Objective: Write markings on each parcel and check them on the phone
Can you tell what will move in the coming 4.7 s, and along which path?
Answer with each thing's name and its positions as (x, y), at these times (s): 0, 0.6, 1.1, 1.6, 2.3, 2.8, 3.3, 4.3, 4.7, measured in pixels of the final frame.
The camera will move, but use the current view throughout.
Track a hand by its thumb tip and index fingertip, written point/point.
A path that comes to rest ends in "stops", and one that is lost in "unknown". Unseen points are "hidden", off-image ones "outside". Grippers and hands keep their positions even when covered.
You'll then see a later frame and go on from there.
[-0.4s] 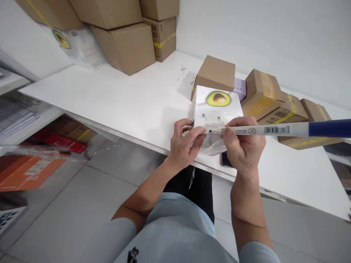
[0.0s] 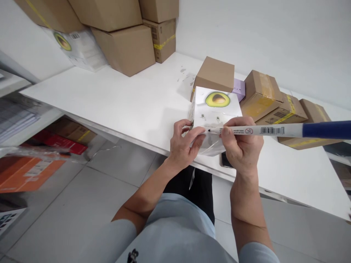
white marker with blue cap: (280, 130) (234, 156) (219, 160) stops
black smartphone: (226, 161) (226, 161) (226, 161) (230, 154) (279, 163) hidden (259, 176) (228, 158) (223, 153)
left hand: (204, 136)/(204, 130) (200, 130)/(202, 123) stops
right hand: (224, 128)/(224, 132) (236, 142)/(232, 138) (223, 148)/(227, 139) (221, 156)/(237, 143) (234, 164)/(269, 151) (225, 172)/(263, 145) unknown

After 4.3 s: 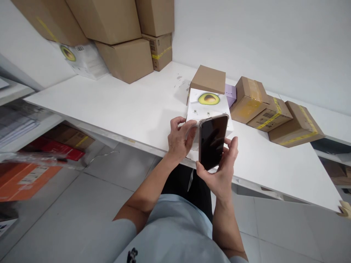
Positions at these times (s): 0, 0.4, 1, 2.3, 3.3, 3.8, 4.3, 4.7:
white avocado-print box: (206, 111) (206, 111) (208, 111) (209, 118) (209, 120) (221, 116) (321, 172) (327, 175)
black smartphone: (212, 142) (210, 141) (209, 141) (240, 146) (235, 153) stops
left hand: (194, 128)/(194, 122) (194, 129)/(195, 122) (193, 130)/(194, 122) (195, 129)/(195, 122) (190, 128)/(186, 115) unknown
right hand: (197, 162)/(236, 136) (197, 160)/(232, 134) (197, 158)/(231, 134) (223, 159)/(269, 146) (231, 139)/(240, 128) (245, 141)/(252, 122) unknown

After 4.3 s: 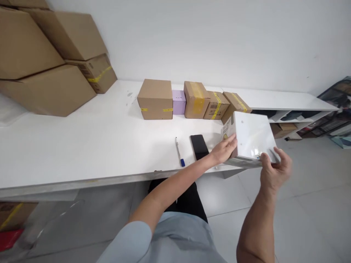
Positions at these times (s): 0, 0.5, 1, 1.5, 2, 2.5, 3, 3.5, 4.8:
white avocado-print box: (250, 139) (255, 139) (258, 137) (263, 117) (251, 109) (248, 109) stops
white marker with blue cap: (179, 152) (179, 152) (179, 152) (179, 152) (179, 152) (179, 152) (209, 160) hidden (227, 161)
large cardboard box with yellow tape: (156, 99) (156, 99) (156, 99) (157, 97) (156, 103) (148, 113) (146, 132) (151, 143) (187, 150)
left hand: (238, 139)/(237, 133) (243, 145)/(241, 141) (244, 145)/(243, 140) (157, 94)/(152, 91) (153, 102)/(148, 100) (140, 112)/(136, 110) (166, 135)/(153, 125) (113, 187)/(120, 172) (177, 191)/(172, 185)

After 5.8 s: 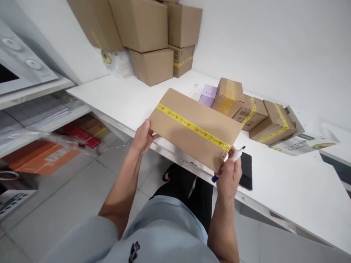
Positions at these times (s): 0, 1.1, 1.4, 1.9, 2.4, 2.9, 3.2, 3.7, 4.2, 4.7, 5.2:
white marker with blue cap: (230, 161) (242, 169) (246, 165) (233, 169) (237, 169) (220, 163) (216, 159) (243, 183) (245, 158) (221, 131) (219, 129)
large cardboard box with yellow tape: (195, 129) (205, 134) (206, 134) (206, 133) (207, 134) (201, 131) (193, 128) (194, 124) (196, 122) stops
left hand: (148, 118)/(158, 118) (166, 138)/(171, 136) (169, 143)/(175, 138) (163, 145)/(166, 135) (167, 144)/(164, 129) (178, 159)/(158, 122) (174, 157)/(154, 125) (185, 148)/(186, 142) (186, 143)/(189, 142) stops
right hand: (225, 157)/(229, 143) (254, 158)/(243, 156) (244, 153)/(244, 159) (226, 159)/(233, 161) (236, 157)/(238, 160) (228, 152)/(224, 146) (229, 148)/(217, 140) (254, 165)/(246, 151) (259, 154)/(241, 131) (213, 132)/(212, 134) (210, 135)/(209, 136)

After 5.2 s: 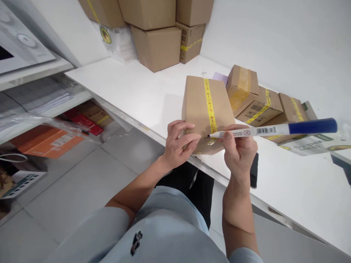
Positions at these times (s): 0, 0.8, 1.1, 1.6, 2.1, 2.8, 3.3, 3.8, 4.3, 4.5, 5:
white marker with blue cap: (273, 130) (287, 140) (227, 154) stops
black smartphone: (254, 172) (254, 172) (254, 172) (250, 163) (248, 167) (238, 183) (236, 171) (231, 160) (225, 155) (223, 153) (234, 152)
large cardboard box with yellow tape: (207, 113) (209, 113) (209, 114) (209, 114) (209, 115) (213, 113) (215, 111) stops
left hand: (195, 138)/(199, 138) (195, 138)/(199, 137) (196, 138)/(199, 137) (195, 138)/(200, 137) (195, 139)/(199, 138) (201, 134)/(204, 132) stops
right hand: (224, 131)/(222, 132) (262, 140)/(258, 145) (223, 153)/(227, 155) (237, 163)/(258, 173) unknown

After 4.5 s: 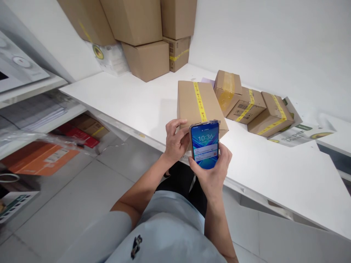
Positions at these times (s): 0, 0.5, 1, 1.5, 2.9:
black smartphone: (205, 145) (218, 145) (247, 161) (247, 165) (247, 165)
large cardboard box with yellow tape: (199, 110) (198, 111) (198, 113) (200, 114) outside
left hand: (190, 134)/(194, 128) (190, 133)/(193, 130) (189, 133)/(192, 131) (187, 139)/(176, 121) (269, 204)/(288, 198)
right hand: (192, 157)/(217, 141) (203, 154)/(228, 143) (235, 163)/(255, 166) (215, 143)/(229, 131) (323, 194)/outside

